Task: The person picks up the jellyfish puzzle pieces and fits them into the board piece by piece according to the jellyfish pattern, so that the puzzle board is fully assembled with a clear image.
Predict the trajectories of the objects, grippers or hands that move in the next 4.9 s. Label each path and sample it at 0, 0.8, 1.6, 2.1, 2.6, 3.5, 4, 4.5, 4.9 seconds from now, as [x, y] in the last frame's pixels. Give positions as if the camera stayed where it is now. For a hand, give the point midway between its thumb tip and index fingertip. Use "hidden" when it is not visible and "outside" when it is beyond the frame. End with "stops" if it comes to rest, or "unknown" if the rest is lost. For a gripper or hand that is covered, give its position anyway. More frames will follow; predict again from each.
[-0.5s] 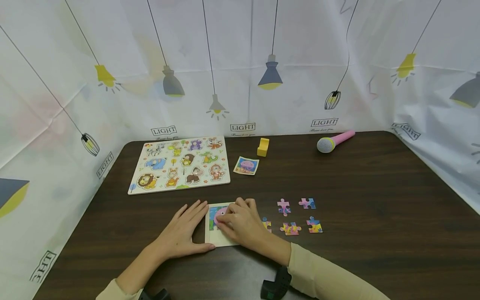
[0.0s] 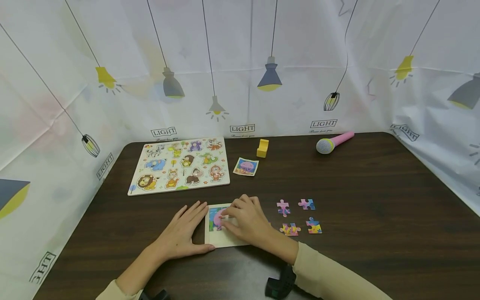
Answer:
pink and purple jigsaw piece: [283, 208] [283, 208] [283, 208] [284, 206] [283, 206] [260, 209] [241, 216] [231, 220] [229, 221]
right hand: [230, 217] [264, 205] [287, 204] [288, 204] [286, 201] [266, 203] [248, 207] [237, 211] [234, 212]

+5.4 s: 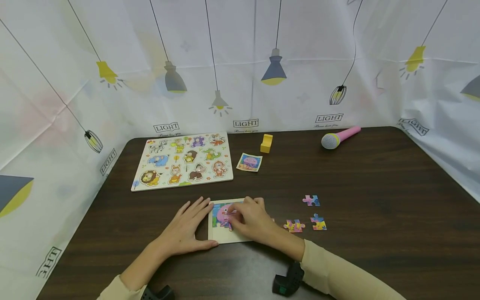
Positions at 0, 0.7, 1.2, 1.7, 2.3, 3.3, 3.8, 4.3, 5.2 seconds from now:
right hand: [237, 215] [237, 214] [237, 215] [237, 214] [243, 208] [282, 196] [305, 196] [313, 199] [315, 200]

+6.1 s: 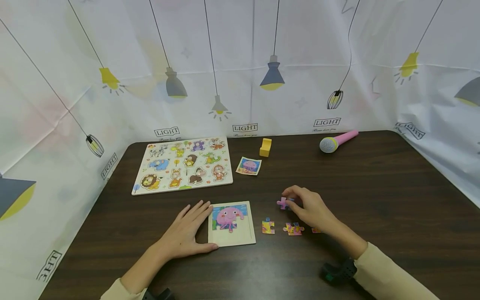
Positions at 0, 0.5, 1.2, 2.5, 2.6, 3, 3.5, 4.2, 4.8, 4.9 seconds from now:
pink and blue jigsaw piece: [285, 203] [266, 206] [243, 214] [242, 221] stops
right hand: [292, 198] [273, 200] [252, 209] [248, 215] [248, 214] [248, 212] [249, 211] [267, 218] [273, 222] [273, 222]

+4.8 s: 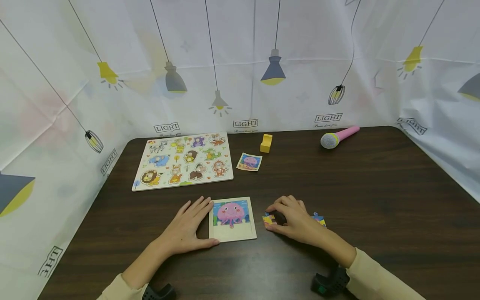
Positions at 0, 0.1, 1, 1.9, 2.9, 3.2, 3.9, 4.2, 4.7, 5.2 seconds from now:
yellow-orange corner jigsaw piece: [269, 220] [268, 220] [269, 221] [253, 219] [221, 228] [220, 229] stops
right hand: [273, 218] [273, 219] [274, 218] [259, 211] [229, 219] [228, 222] stops

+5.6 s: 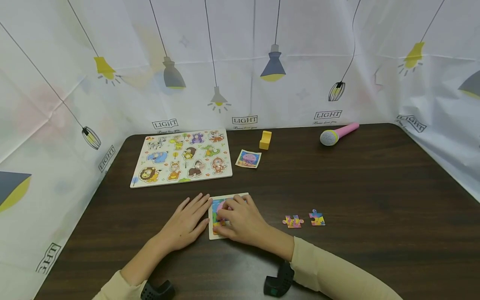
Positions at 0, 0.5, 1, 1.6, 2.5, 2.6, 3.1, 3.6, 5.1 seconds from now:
right hand: [227, 223] [226, 225] [226, 225] [226, 225] [232, 222] [236, 220] [257, 213] [277, 213] [291, 220]

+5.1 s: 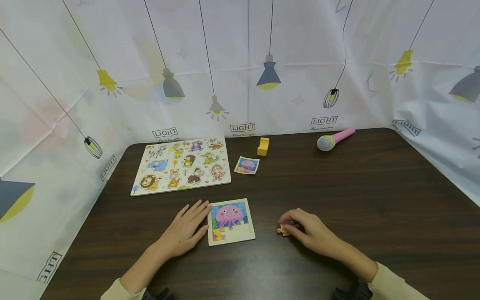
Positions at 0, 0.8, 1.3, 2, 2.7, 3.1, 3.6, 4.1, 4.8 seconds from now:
yellow and pink striped jigsaw piece: [286, 230] [257, 227] [239, 229] [229, 231] stops
right hand: [289, 224] [262, 221] [246, 221] [235, 224] [234, 225] [235, 226] [247, 221] [265, 212] [296, 208]

